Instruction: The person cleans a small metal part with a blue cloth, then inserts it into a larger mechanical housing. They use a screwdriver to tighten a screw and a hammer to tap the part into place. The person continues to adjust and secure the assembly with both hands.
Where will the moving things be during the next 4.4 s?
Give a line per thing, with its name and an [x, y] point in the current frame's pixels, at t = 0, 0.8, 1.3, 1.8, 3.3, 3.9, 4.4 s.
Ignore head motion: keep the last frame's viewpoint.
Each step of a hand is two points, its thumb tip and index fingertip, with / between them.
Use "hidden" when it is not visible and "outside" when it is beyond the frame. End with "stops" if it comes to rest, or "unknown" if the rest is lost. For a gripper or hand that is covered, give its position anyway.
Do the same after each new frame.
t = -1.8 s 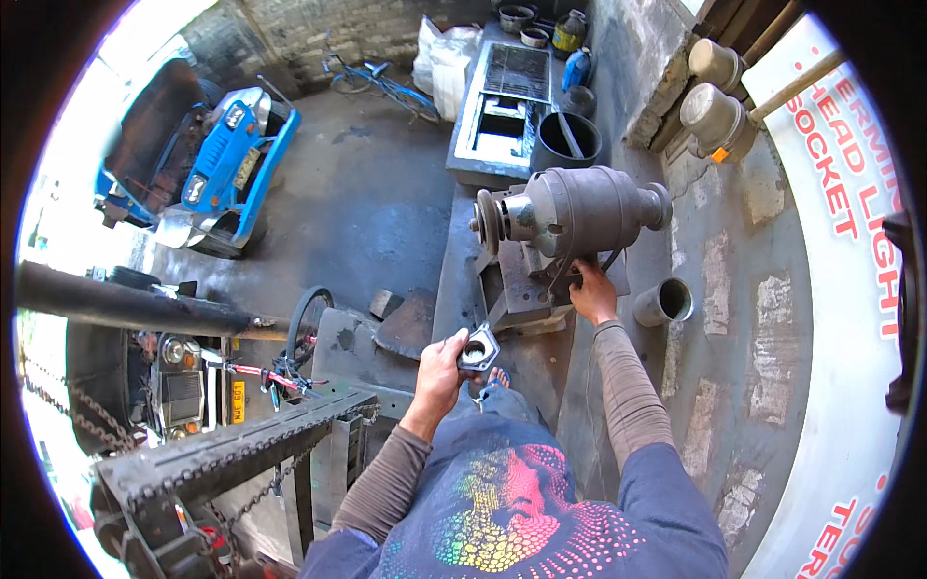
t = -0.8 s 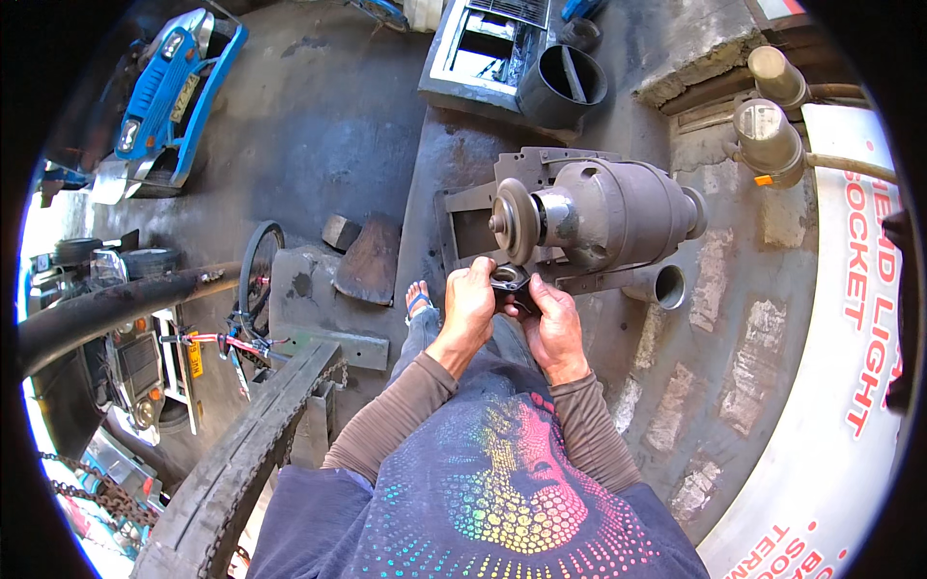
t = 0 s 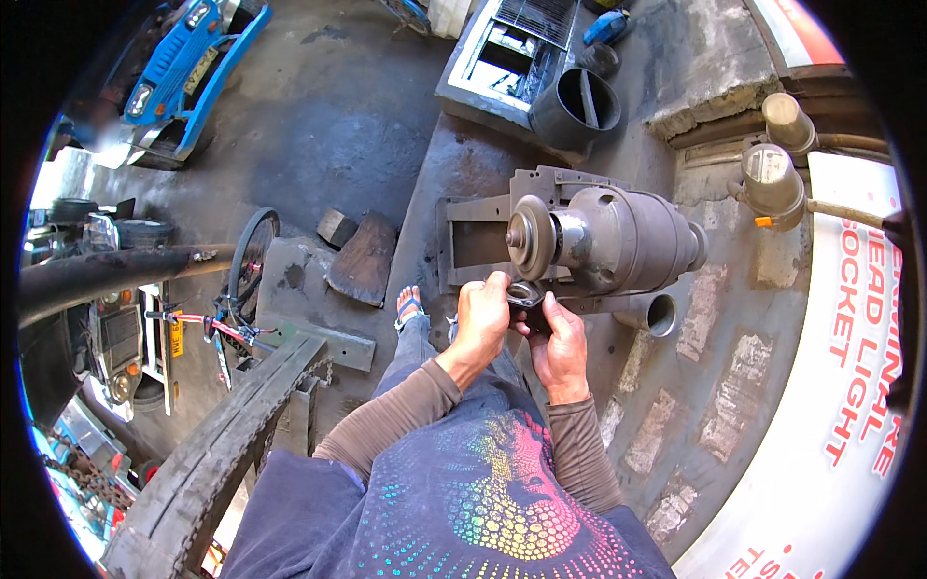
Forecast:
small dark metal flanged end cap: [524, 295] [522, 303] [523, 301] [522, 304] outside outside outside
left hand: [502, 274]/[519, 296] [503, 275]/[518, 299] [503, 276]/[519, 300] [507, 277]/[522, 300] outside outside outside
right hand: [552, 295]/[522, 297] [551, 300]/[522, 300] [552, 300]/[523, 302] [557, 309]/[529, 305] [400, 524]/[402, 511] outside outside

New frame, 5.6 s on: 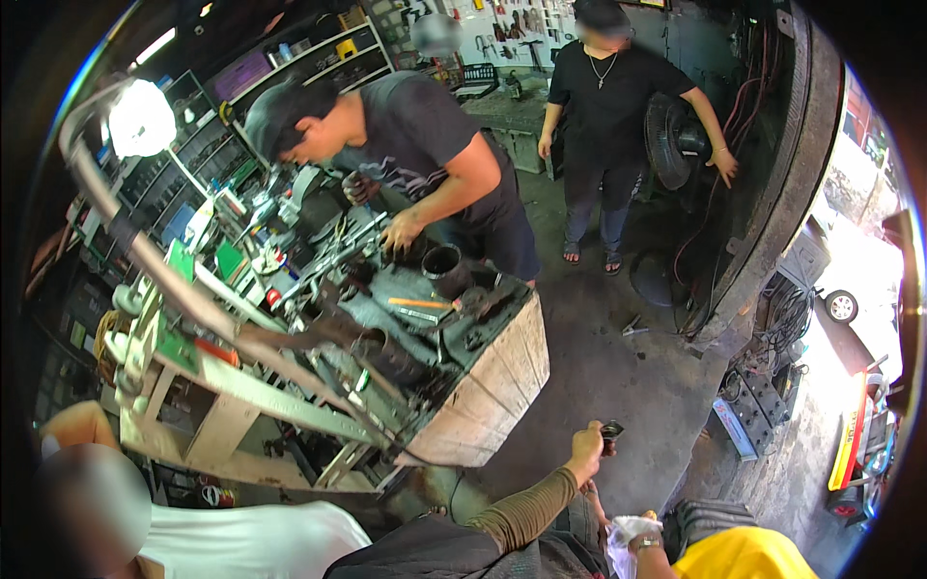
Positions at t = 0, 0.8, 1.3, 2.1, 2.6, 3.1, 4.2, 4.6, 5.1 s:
small dark metal flanged end cap: [610, 433] [547, 160] [483, 106] [391, 128] [295, 145] [285, 166] stops
left hand: [598, 420]/[610, 430] [534, 160]/[547, 161] [475, 106]/[482, 108] [389, 131]/[388, 133] [312, 149]/[303, 157] [292, 162]/[279, 170] stops
right hand: [614, 531]/[619, 529] [656, 294]/[660, 300] [546, 122]/[543, 126] [396, 123]/[391, 128] [300, 142]/[294, 142] [287, 163]/[281, 166] [297, 232]/[295, 235] [299, 221]/[299, 221] [307, 149]/[304, 152]

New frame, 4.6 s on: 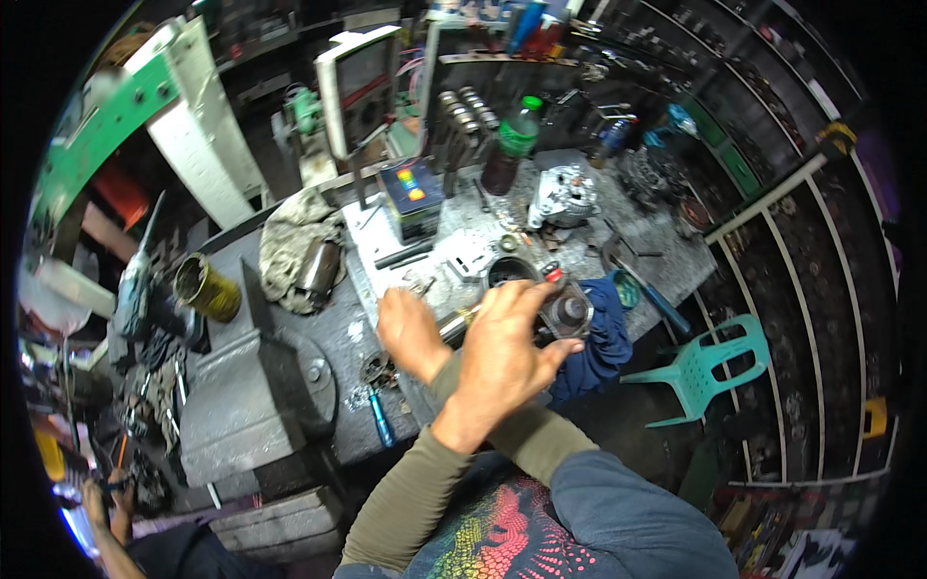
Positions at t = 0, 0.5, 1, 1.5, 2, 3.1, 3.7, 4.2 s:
small metal screw: hidden hidden [586, 291] [590, 289] [574, 338] stops
right hand: [393, 318]/[393, 317] [596, 427]/[589, 414] [604, 283]/[592, 272] [609, 291]/[604, 274] [597, 351]/[588, 327] [596, 352]/[593, 328] [590, 348]/[597, 329] [587, 350]/[601, 332]

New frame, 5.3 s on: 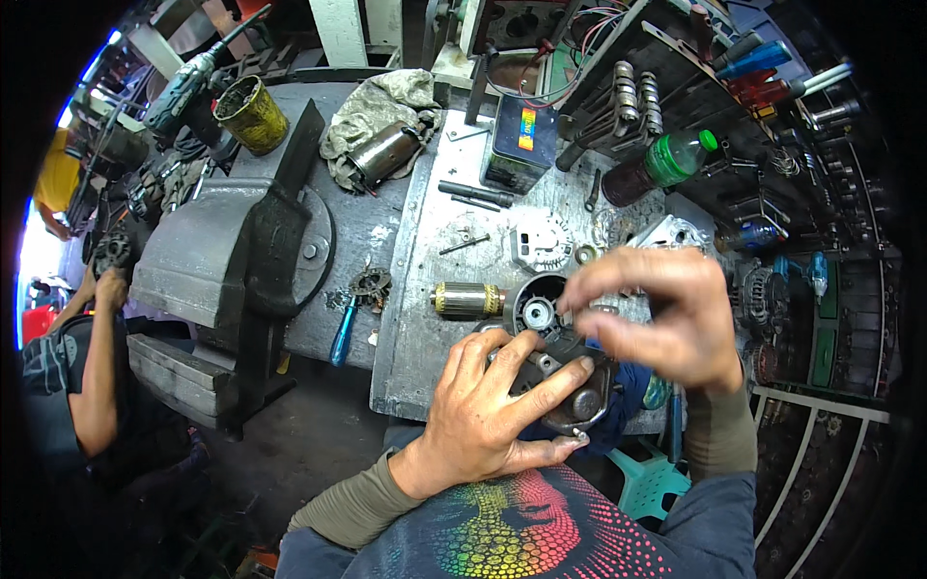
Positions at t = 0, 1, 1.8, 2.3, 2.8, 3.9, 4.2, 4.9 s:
small dark metal flanged end cap: [578, 397] [567, 385] [559, 381] [586, 395] [581, 396] [572, 394] stops
small metal screw: [566, 317] [539, 361] [542, 362] stops
left hand: [569, 443]/[580, 365] [585, 439]/[576, 385] [579, 437]/[581, 383] [577, 446]/[599, 369] [569, 444]/[587, 367] [557, 436]/[577, 356] stops
right hand: [585, 326]/[577, 302] [562, 370]/[583, 364] [559, 373]/[577, 364] [489, 225]/[480, 216] [466, 222]/[469, 213] [619, 382]/[616, 360] [613, 370]/[623, 354] [610, 370]/[622, 348]

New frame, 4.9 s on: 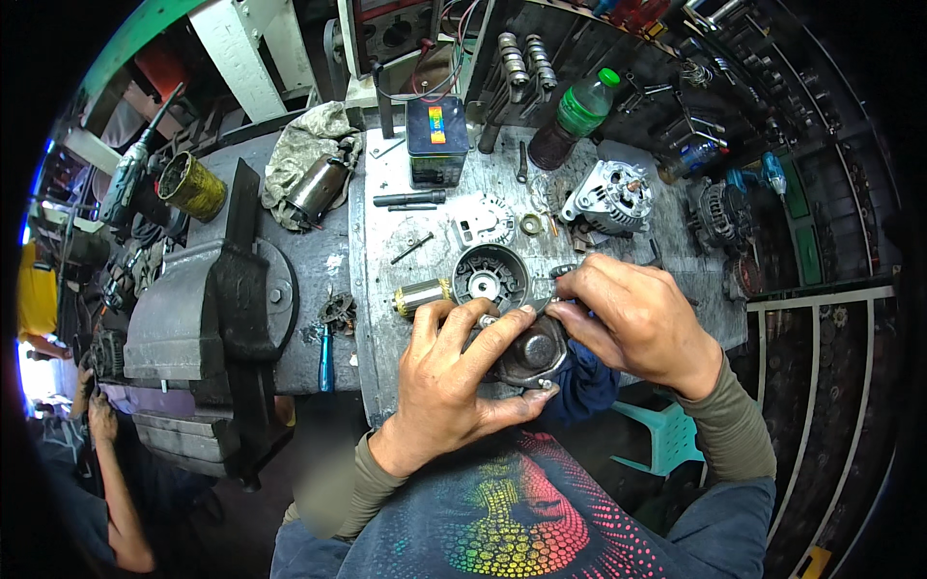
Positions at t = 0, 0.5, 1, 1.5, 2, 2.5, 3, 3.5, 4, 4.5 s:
small dark metal flanged end cap: [533, 349] [521, 349] [519, 347] [521, 338] [528, 335] [530, 333] [529, 332] [534, 334] [532, 327] [521, 323]
blue-handled screwdriver: hidden hidden [530, 328] [733, 406] [691, 431] [662, 453] [685, 377] [657, 451] [652, 435] [640, 442]
right hand: [565, 318]/[568, 292] [581, 314]/[584, 301] [520, 392]/[508, 383] [864, 379]/[802, 396] [873, 357]/[769, 411] [699, 499]/[808, 295] [724, 320]/[806, 258] [798, 358]/[812, 345] [733, 370]/[748, 329] [768, 435]/[786, 408]

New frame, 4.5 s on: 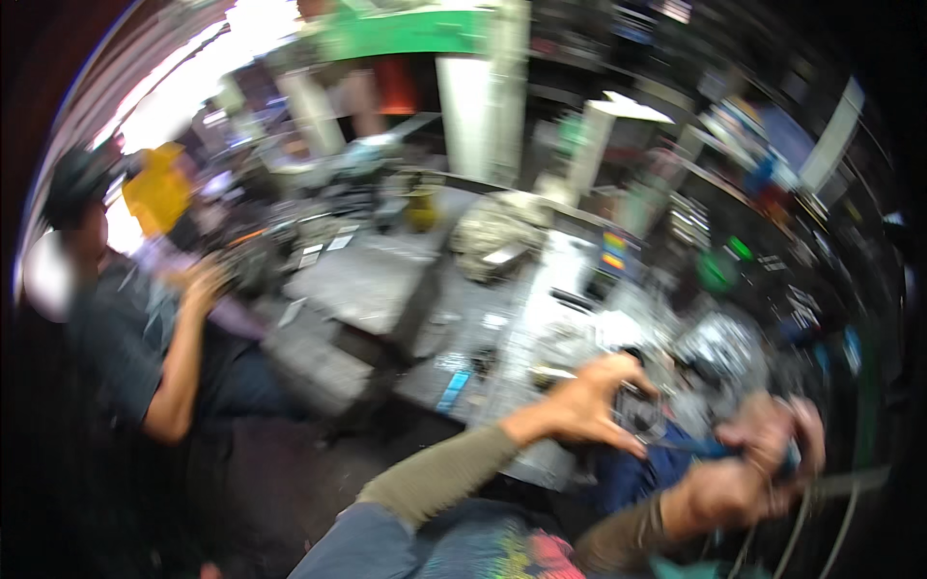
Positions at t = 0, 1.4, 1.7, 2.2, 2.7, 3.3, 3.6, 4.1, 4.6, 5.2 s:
blue-handled screwdriver: [710, 450] [744, 430] [747, 420] [750, 432] [749, 423] [749, 437] [740, 426] [746, 417] [745, 440] [740, 415]
right hand: [780, 452]/[792, 440] [746, 431]/[792, 363] [737, 417]/[763, 372] [726, 440]/[762, 372] [727, 398]/[770, 348] [734, 441]/[754, 384] [721, 411]/[759, 368] [721, 437]/[739, 382] [724, 443]/[752, 372] [713, 391]/[759, 348]

